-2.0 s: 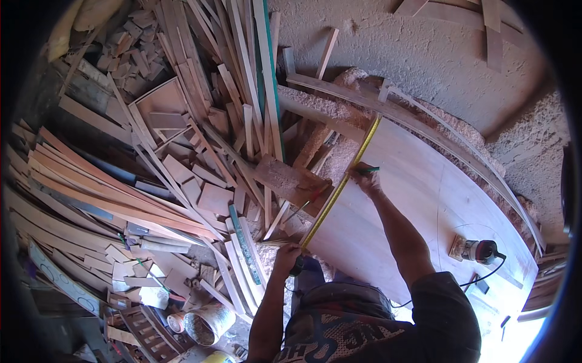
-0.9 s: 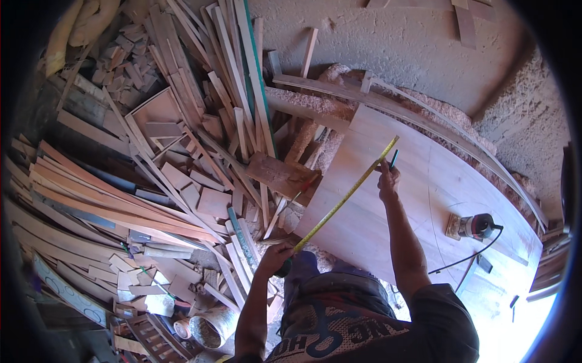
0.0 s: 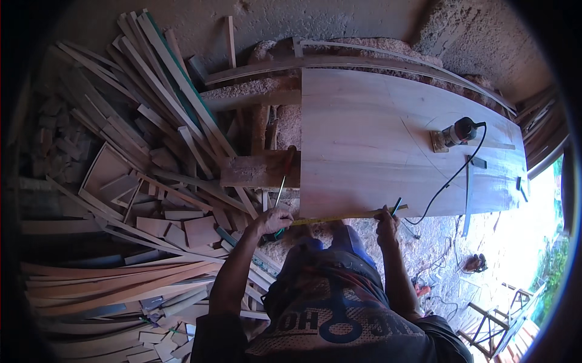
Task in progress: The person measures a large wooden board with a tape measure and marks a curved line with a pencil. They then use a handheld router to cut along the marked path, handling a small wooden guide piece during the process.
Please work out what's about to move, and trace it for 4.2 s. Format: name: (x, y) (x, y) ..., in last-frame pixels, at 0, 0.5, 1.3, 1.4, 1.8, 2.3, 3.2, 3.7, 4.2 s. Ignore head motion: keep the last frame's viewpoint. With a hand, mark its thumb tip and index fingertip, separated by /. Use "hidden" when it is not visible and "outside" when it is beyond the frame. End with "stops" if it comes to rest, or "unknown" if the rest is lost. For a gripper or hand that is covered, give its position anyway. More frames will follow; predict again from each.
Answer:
dark green pencil: (396, 207) (395, 220) (394, 218) (394, 218) (398, 218) (398, 221) (416, 230) (425, 242) (416, 235)
right hand: (386, 205)/(380, 216) (385, 218)/(379, 227) (385, 216)/(379, 225) (385, 215)/(379, 224) (387, 216)/(382, 225) (389, 219)/(380, 226) (409, 227)/(402, 224) (426, 232)/(411, 228) (407, 224)/(408, 221)

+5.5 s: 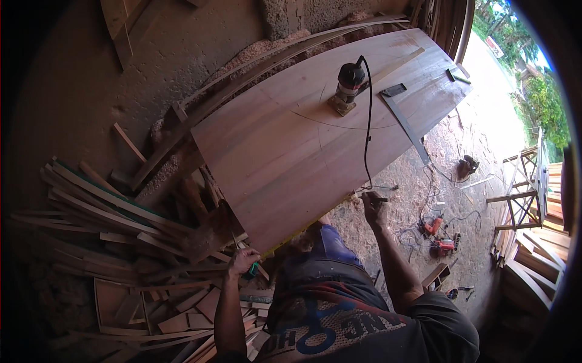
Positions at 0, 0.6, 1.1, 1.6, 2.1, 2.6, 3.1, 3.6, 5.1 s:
dark green pencil: (378, 200) (365, 189) (363, 185) stops
right hand: (365, 195)/(365, 197) (352, 194)/(351, 194) (349, 194)/(350, 196) (349, 193)/(352, 194) (350, 194)/(352, 193) (350, 194)/(351, 194) (350, 194)/(351, 195) (350, 194)/(352, 194) (355, 192)/(356, 192)

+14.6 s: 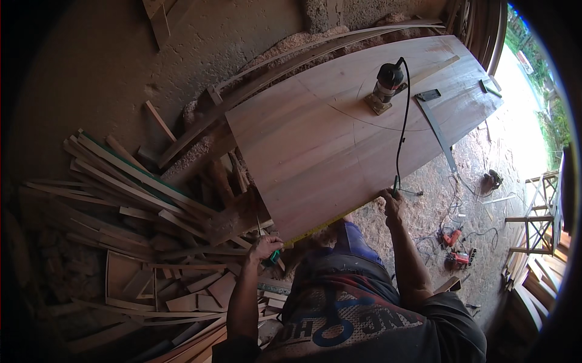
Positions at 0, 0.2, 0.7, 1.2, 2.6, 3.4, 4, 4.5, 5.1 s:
dark green pencil: (395, 184) (394, 184) (394, 184) (394, 185) (390, 181) (386, 185) (387, 185) (382, 186) (374, 183)
left hand: (282, 244)/(283, 246) (282, 244)/(283, 246) (281, 244)/(283, 246) (281, 244)/(282, 245) (280, 243)/(282, 244) (276, 245)/(277, 246) (274, 243)/(275, 243) (276, 241)/(275, 243) (276, 236)/(275, 237)
right hand: (384, 190)/(384, 190) (384, 190)/(384, 189) (384, 191)/(384, 192) (382, 190)/(382, 192) (379, 189)/(381, 189) (377, 193)/(377, 194) (376, 191)/(377, 191) (372, 192)/(372, 190) (369, 192)/(369, 189)

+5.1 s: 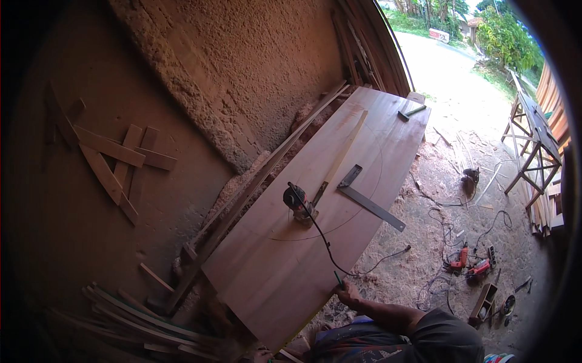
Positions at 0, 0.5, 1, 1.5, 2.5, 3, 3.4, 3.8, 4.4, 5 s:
dark green pencil: (338, 279) (344, 277) (343, 277) (346, 276) (350, 277) (349, 277) (349, 278) (350, 277) (348, 276) (334, 271)

